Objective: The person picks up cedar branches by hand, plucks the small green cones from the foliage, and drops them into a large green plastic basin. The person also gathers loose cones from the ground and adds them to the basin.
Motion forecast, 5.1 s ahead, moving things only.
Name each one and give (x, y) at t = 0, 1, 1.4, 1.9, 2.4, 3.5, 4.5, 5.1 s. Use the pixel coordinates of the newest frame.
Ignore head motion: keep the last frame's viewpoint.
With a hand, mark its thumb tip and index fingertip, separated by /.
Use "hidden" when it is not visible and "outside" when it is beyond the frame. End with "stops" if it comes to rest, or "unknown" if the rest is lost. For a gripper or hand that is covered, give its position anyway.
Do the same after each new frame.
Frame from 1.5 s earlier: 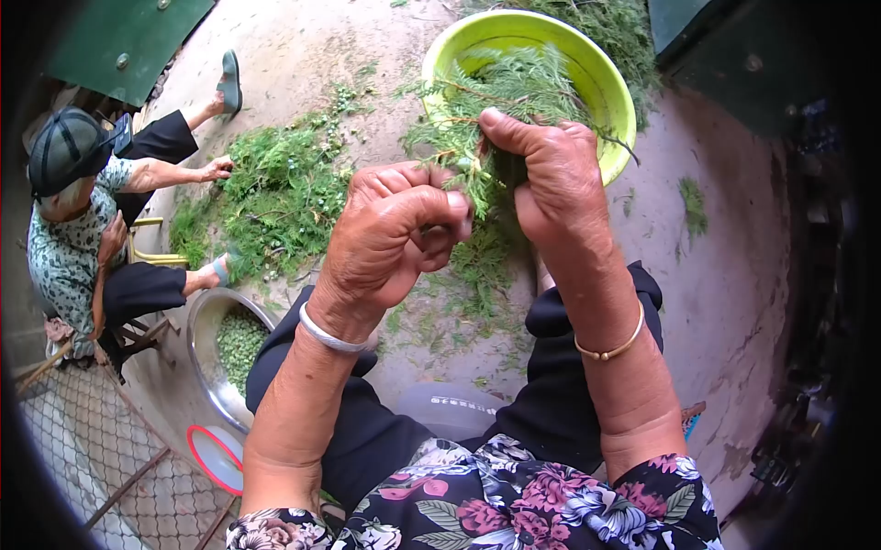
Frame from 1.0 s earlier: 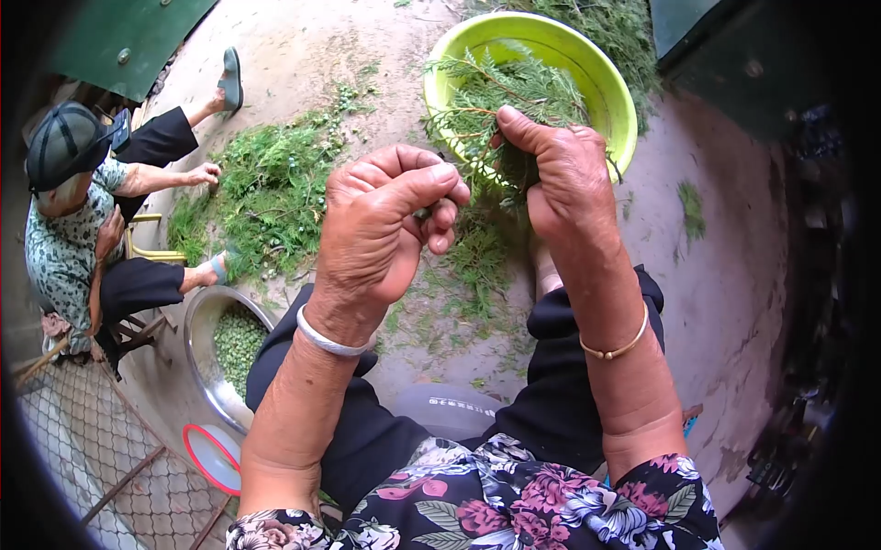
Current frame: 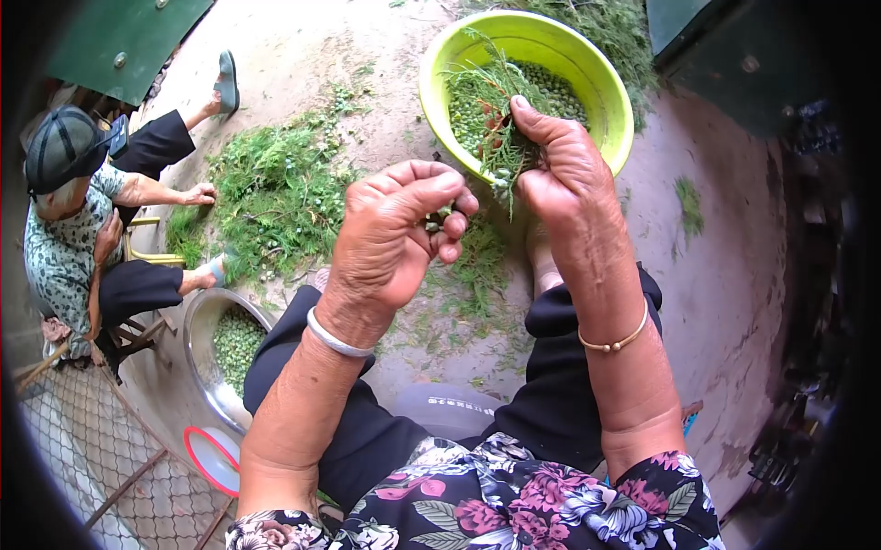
cedar branch with long curved stem: (498, 117) (474, 110) (476, 105) (479, 112) (559, 95) (525, 71) (458, 94) (374, 115)
left hand: (445, 180)/(456, 179) (440, 172)/(473, 173) (438, 169)/(447, 164) (403, 163)/(399, 165) (422, 154)/(438, 153) (427, 131)/(451, 125) (465, 155)/(481, 147) (375, 171)/(392, 177)
right hand: (519, 92)/(511, 92) (478, 125)/(475, 135) (479, 120)/(477, 119) (476, 117)/(473, 119) (577, 78)/(560, 79) (507, 113)/(502, 124) (553, 119)/(509, 125) (421, 221)/(427, 215)

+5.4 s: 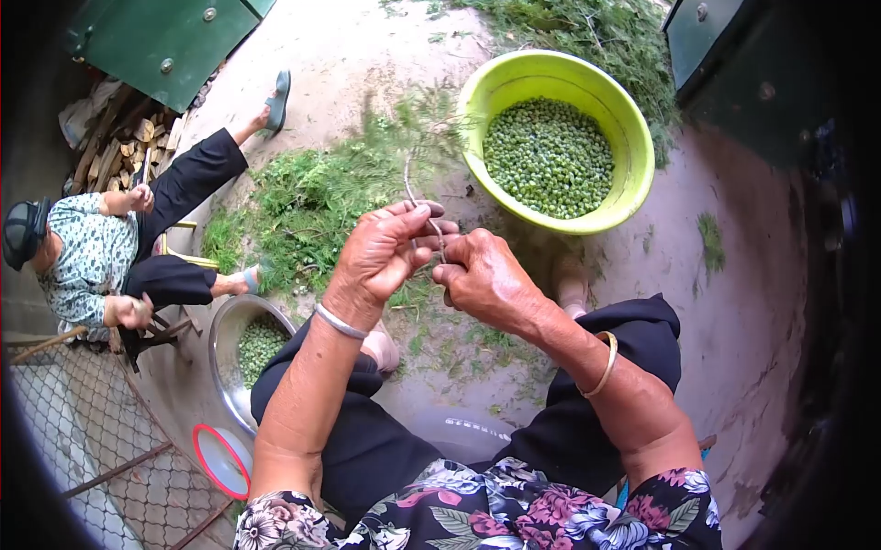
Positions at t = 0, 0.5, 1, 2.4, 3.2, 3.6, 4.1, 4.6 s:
cedar branch with long curved stem: (410, 154) (390, 235) hidden hidden hidden hidden hidden hidden
forked cedar sprig with green cones: hidden hidden hidden (394, 230) (390, 249) (404, 276) (407, 275) (404, 239)
left hand: (421, 206)/(433, 209) (389, 257)/(389, 264) (406, 139)/(403, 149) (380, 208)/(381, 200) (320, 194)/(357, 189) (304, 185)/(313, 202) (315, 197)/(313, 191) (325, 192)/(329, 191)
right hand: (444, 271)/(451, 282) (475, 236)/(499, 243) (514, 208)/(521, 220) (486, 248)/(487, 238) (424, 255)/(437, 246) (429, 255)/(442, 258) (431, 251)/(436, 248) (438, 220)/(445, 220)

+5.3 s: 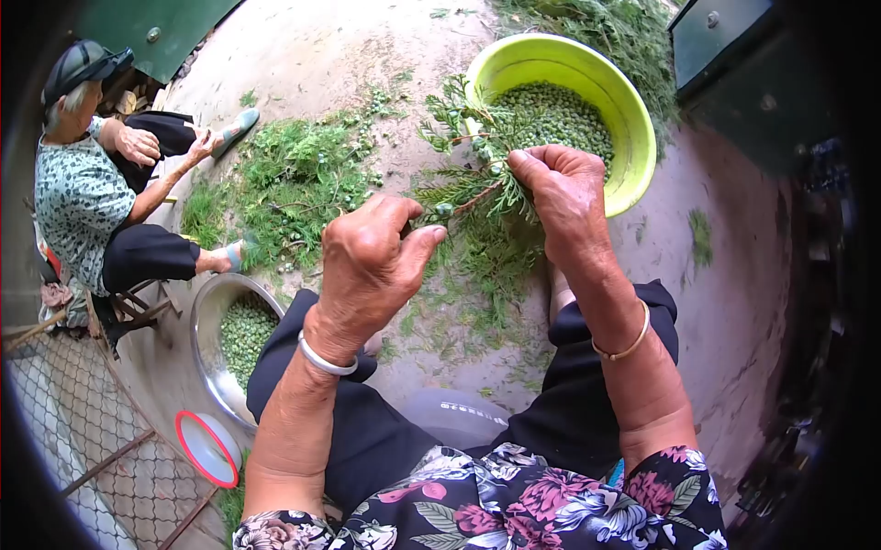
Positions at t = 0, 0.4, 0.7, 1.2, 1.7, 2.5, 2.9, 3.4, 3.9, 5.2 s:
forked cedar sprig with green cones: (475, 168) (477, 177) (479, 181) (485, 188) (502, 174) (459, 199) (467, 205) (468, 207) (464, 202) (480, 203)
handful of small green cones: hidden hidden hidden hidden (441, 248) (400, 215) (379, 198) hidden hidden hidden
left hand: (437, 236)/(420, 223) (444, 242)/(432, 233) (455, 238)/(441, 221) (472, 258)/(463, 249) (429, 239)/(445, 230) (456, 206)/(454, 198) (351, 174)/(383, 177) (457, 218)/(459, 207) (457, 235)/(465, 203) (446, 214)/(465, 220)
right hand: (511, 157)/(507, 171) (508, 167)/(506, 182) (510, 169)/(507, 179) (517, 168)/(515, 182) (535, 158)/(534, 182) (488, 188)/(497, 204) (510, 181)/(515, 198) (504, 185)/(510, 193) (491, 190)/(488, 209) (518, 170)/(516, 190)

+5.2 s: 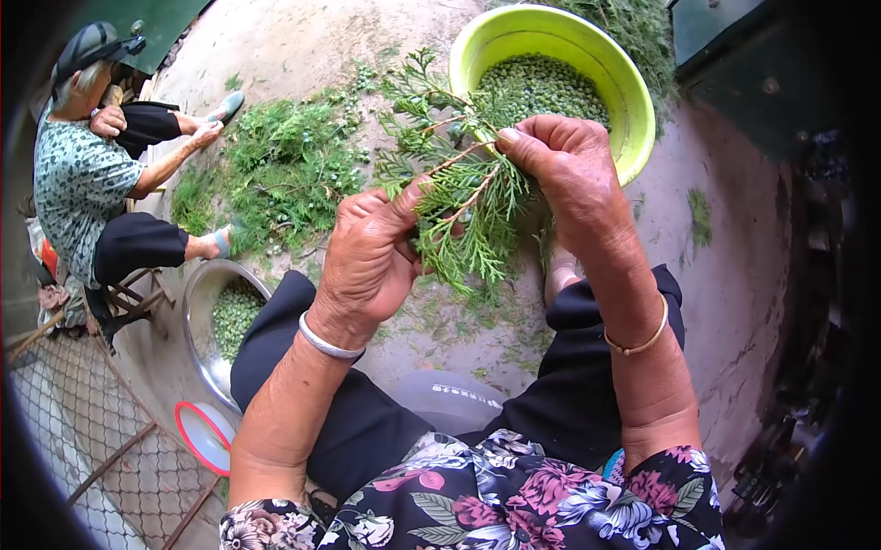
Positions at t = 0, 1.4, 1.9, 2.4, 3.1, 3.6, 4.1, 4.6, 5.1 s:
forked cedar sprig with green cones: (457, 172) (446, 187) (441, 176) (440, 171) (456, 179) (441, 190) (442, 194) (437, 199) (486, 172)
left hand: (417, 185)/(441, 190) (447, 195)/(462, 184) (429, 196)/(435, 181) (411, 194)/(408, 182) (409, 195)/(441, 187) (423, 191)/(461, 196) (405, 186)/(447, 191) (402, 186)/(435, 187) (365, 167)/(367, 191)
right hand: (500, 135)/(499, 158) (488, 150)/(494, 154) (490, 158)/(498, 165) (493, 148)/(499, 162) (501, 131)/(507, 151) (485, 144)/(491, 152) (483, 150)/(491, 154) (487, 149)/(493, 155) (536, 124)/(534, 140)

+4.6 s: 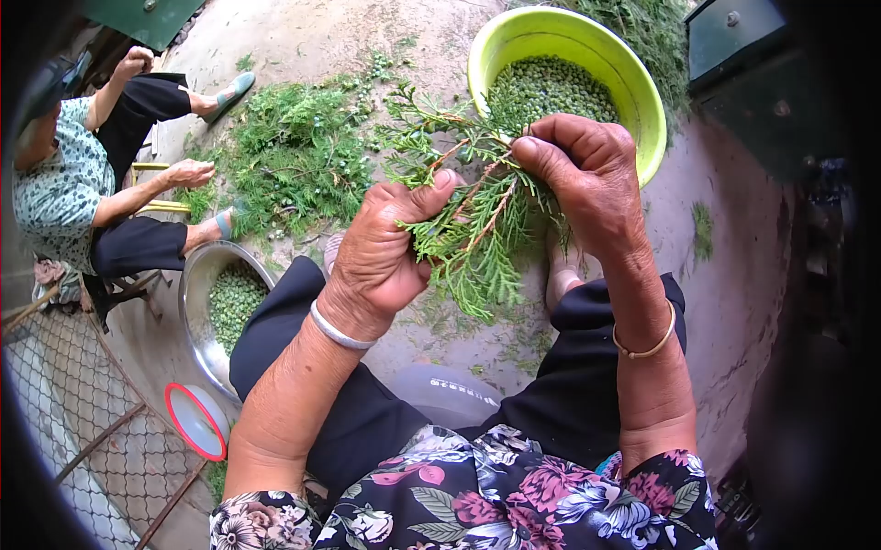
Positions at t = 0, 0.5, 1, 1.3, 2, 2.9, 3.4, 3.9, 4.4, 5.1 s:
forked cedar sprig with green cones: (465, 190) (516, 167) (505, 162) (502, 180) (486, 190) (471, 201) (465, 211) (503, 238) (499, 195) (528, 182)
handful of small green cones: hidden (381, 198) (390, 202) (396, 204) (412, 212) (417, 219) (390, 209) (368, 202) (406, 231) (354, 200)
left hand: (431, 174)/(463, 178) (389, 153)/(389, 177) (480, 202)/(488, 183) (436, 194)/(433, 196) (420, 154)/(454, 146) (439, 155)/(462, 166) (423, 159)/(460, 178) (379, 167)/(381, 166) (421, 184)/(442, 168) (368, 158)/(368, 153)
right hand: (519, 144)/(523, 151) (569, 124)/(564, 140) (555, 125)/(548, 134) (548, 132)/(546, 145) (540, 148)/(548, 153) (515, 164)/(526, 165) (510, 173)/(518, 172) (551, 178)/(557, 183) (549, 148)/(556, 154) (582, 131)/(578, 141)

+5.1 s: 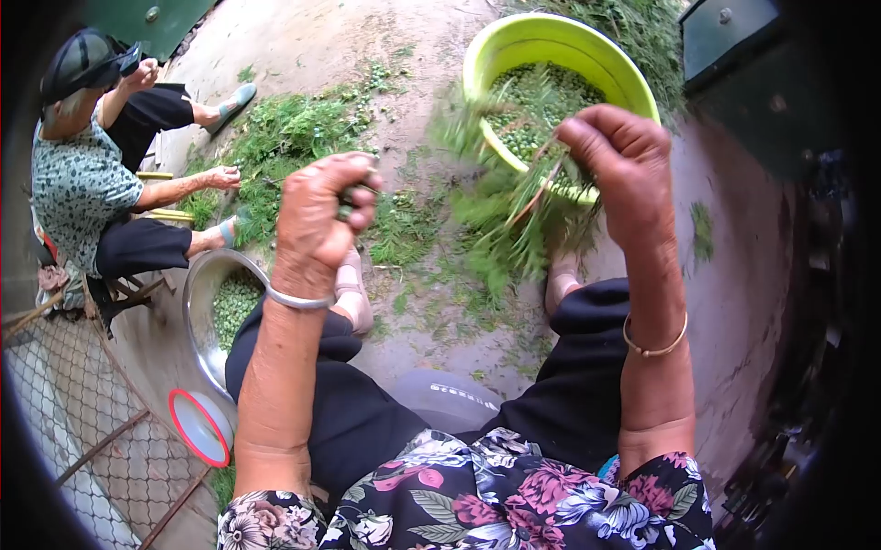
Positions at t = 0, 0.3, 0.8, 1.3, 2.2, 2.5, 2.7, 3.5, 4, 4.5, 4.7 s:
forked cedar sprig with green cones: (512, 179) (608, 106) (551, 107) (477, 130) (463, 176) (456, 183) (451, 182) (453, 205) (492, 176) (494, 174) (500, 212)
handful of small green cones: (350, 202) (388, 189) hidden hidden hidden hidden hidden hidden hidden hidden hidden
small handful of green cones: hidden hidden hidden hidden hidden hidden hidden hidden (372, 156) (390, 177) (281, 142)
left hand: (362, 162)/(363, 157) (385, 158)/(397, 164) (545, 68)/(564, 87) (437, 75)/(465, 67) (364, 102)/(430, 102) (382, 112)/(444, 127) (345, 88)/(443, 110) (386, 118)/(377, 127) (365, 105)/(386, 116) (410, 138)/(415, 142) (291, 114)/(301, 110)
right hand: (562, 127)/(559, 137) (641, 86)/(632, 86) (594, 86)/(583, 91) (527, 108)/(532, 137) (516, 133)/(527, 136) (505, 144)/(514, 139) (501, 150)/(513, 145) (502, 163)/(513, 161) (544, 143)/(555, 139) (542, 144)/(548, 142) (540, 169)/(550, 175)

